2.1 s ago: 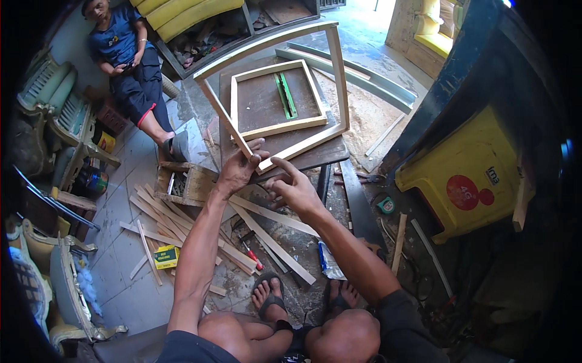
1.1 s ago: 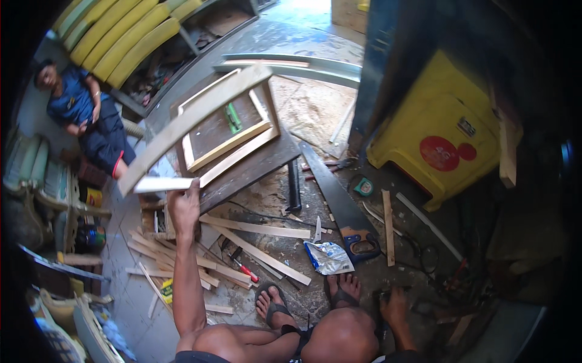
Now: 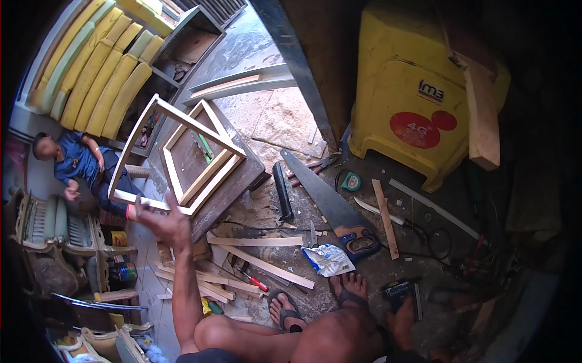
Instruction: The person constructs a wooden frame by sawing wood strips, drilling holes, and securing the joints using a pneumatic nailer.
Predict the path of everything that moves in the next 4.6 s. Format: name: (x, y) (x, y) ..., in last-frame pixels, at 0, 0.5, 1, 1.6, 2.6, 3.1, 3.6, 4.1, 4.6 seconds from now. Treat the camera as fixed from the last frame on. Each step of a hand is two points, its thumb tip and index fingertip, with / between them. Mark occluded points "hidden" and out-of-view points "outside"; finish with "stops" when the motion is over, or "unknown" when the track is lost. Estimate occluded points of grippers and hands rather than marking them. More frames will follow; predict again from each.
light wooden frame with curved rail: (175, 154) (156, 207) (224, 272) (228, 262) (224, 268) (246, 267) (243, 277) (231, 262) (235, 262)
blue pneumatic nailer: (402, 295) (424, 272) (325, 270) (300, 283) (317, 266) (350, 263) (342, 270) (315, 277) (305, 279)
left hand: (175, 189)/(146, 192) (130, 195)/(152, 201) (206, 257)/(221, 269) (215, 247)/(230, 260) (210, 253)/(225, 267) (233, 281)/(220, 278) (254, 256)/(263, 251) (254, 269)/(261, 257) (260, 271)/(268, 257)
right hand: (389, 313)/(407, 297) (411, 288)/(418, 281) (335, 288)/(328, 271) (307, 298)/(305, 288) (323, 283)/(319, 269) (350, 282)/(351, 273) (346, 287)/(344, 272) (322, 296)/(314, 280) (315, 297)/(313, 284)

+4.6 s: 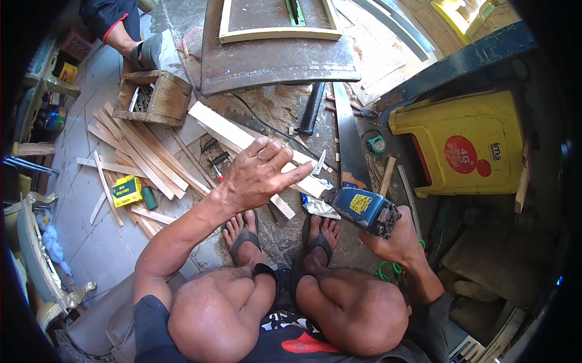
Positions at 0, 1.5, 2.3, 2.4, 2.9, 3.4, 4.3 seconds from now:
light wooden frame with curved rail: (257, 150) (293, 130) (308, 141) (309, 143) (318, 150) (293, 153) (333, 161)
blue pneumatic nailer: (362, 210) (373, 220) stops
left hand: (287, 176)/(312, 164) (290, 143)/(298, 121) (396, 229)/(404, 221) (395, 228)/(403, 220) (342, 207)/(349, 198) (341, 221)/(347, 215) (326, 223)/(337, 200)
right hand: (360, 233)/(359, 218) (383, 283)/(399, 277) outside outside (415, 343)/(418, 338) (337, 181)/(347, 155) (379, 185)/(377, 177)

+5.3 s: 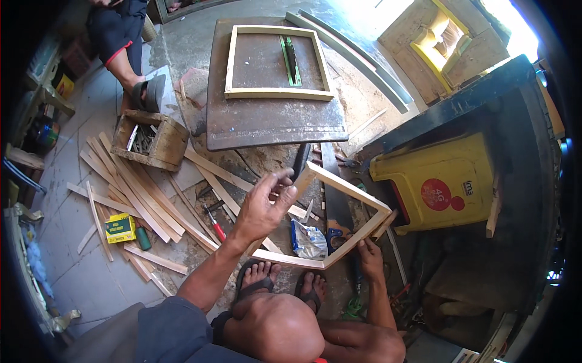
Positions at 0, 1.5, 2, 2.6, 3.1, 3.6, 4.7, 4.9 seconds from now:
light wooden frame with curved rail: (318, 216) (289, 52) (310, 71) (290, 61) (288, 58) (293, 59) (306, 60) (303, 53)
hand saw with blue handle: (336, 200) (336, 200) (336, 200) (368, 198) (366, 219) (359, 189) (371, 194) (376, 223)
left hand: (297, 195)/(290, 171) (338, 136)/(328, 126) (337, 144)/(338, 134) (330, 125)/(325, 113) (326, 126)/(323, 118) (329, 128)/(326, 123) (332, 123)/(336, 116) (330, 119)/(335, 117)
right hand: (359, 240)/(353, 236) (344, 265)/(348, 260) (320, 247)/(323, 238) (367, 252)/(374, 247) (374, 265)/(380, 258) (366, 244)/(369, 236) (372, 269)/(379, 257) (375, 276)/(384, 264)

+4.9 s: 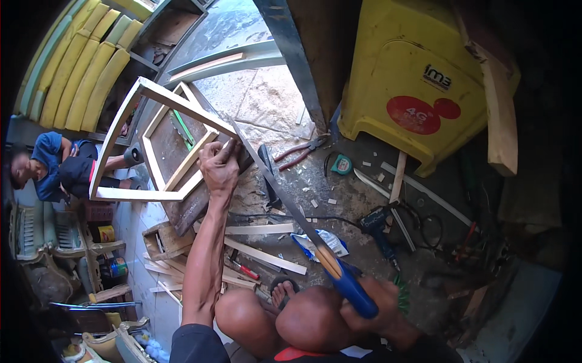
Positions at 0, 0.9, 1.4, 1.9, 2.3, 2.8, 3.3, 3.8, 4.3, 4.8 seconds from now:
light wooden frame with curved rail: (160, 142) (169, 140) (164, 141) (167, 139) (155, 187) (235, 254) (241, 236) (259, 229) (258, 228) (248, 238)
blue pneumatic nailer: (378, 227) (378, 227) (378, 227) (378, 227) (378, 227) (386, 227) (385, 221) (305, 269) (299, 268) (299, 271)
hand saw with blue handle: (307, 231) (276, 181) (301, 226) (324, 206) (318, 173) stops
left hand: (236, 146)/(238, 140) (239, 140)/(241, 136) (238, 145)/(238, 138) (242, 142)/(239, 132) (221, 203)/(214, 191) (264, 253)/(260, 250) (289, 255)/(289, 244) (306, 258)/(310, 247) (301, 271)/(303, 249) (293, 267)/(300, 256)
right hand: (339, 289)/(341, 275) (307, 261)/(315, 225) (326, 280)/(327, 262) (343, 268)/(350, 254) (349, 237)/(342, 223) (391, 254)/(399, 232) (384, 244)/(390, 232) (312, 285)/(305, 270) (307, 285)/(302, 269) (307, 287)/(305, 272)

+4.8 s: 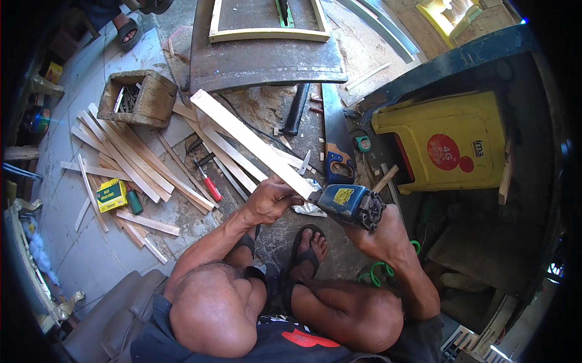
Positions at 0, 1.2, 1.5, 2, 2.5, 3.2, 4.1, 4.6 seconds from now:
light wooden frame with curved rail: (253, 147) (249, 193) (230, 180) (227, 166) (243, 160) (262, 163) (249, 158) (252, 159)
blue pneumatic nailer: (348, 204) (375, 249) (366, 248) (367, 246) (375, 241) (376, 229) (344, 232) (344, 231)
left hand: (294, 202)/(303, 194) (187, 144)/(238, 152) (155, 136)/(176, 153) (150, 156)/(166, 155) (271, 185)/(257, 177) (275, 166)/(278, 164) (278, 168)/(276, 162) (283, 171)/(279, 166)
right hand: (349, 224)/(345, 208) (315, 304)/(305, 291) (316, 307)/(305, 293) (314, 311)/(302, 297) (318, 311)/(310, 292) (360, 243)/(361, 229) (332, 252)/(339, 228) (340, 251)/(342, 233)

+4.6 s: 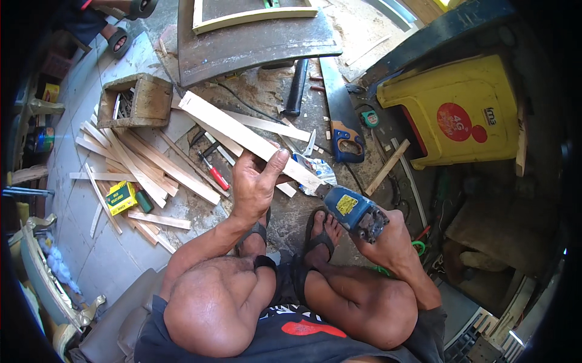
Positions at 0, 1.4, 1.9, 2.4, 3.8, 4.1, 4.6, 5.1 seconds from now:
light wooden frame with curved rail: (251, 143) (244, 140) (249, 130) (279, 128) outside outside outside outside
blue pneumatic nailer: (353, 211) (371, 245) stops
hand saw with blue handle: (340, 112) (340, 112) (340, 112) (340, 112) (362, 130) (383, 118) stops
left hand: (283, 152)/(279, 147) (255, 161)/(251, 147) (291, 181)/(291, 182) (292, 178)/(286, 170) (347, 4)/(336, 0) (343, 41)/(345, 30) (302, 41)/(302, 32) (311, 46)/(315, 37)
right hand: (350, 232)/(351, 214) (330, 180)/(320, 168) (379, 180)/(382, 175) (429, 185)/(441, 184) (357, 168)/(374, 144) (373, 181)/(394, 151) (378, 186)/(403, 154) (374, 185)/(402, 150)

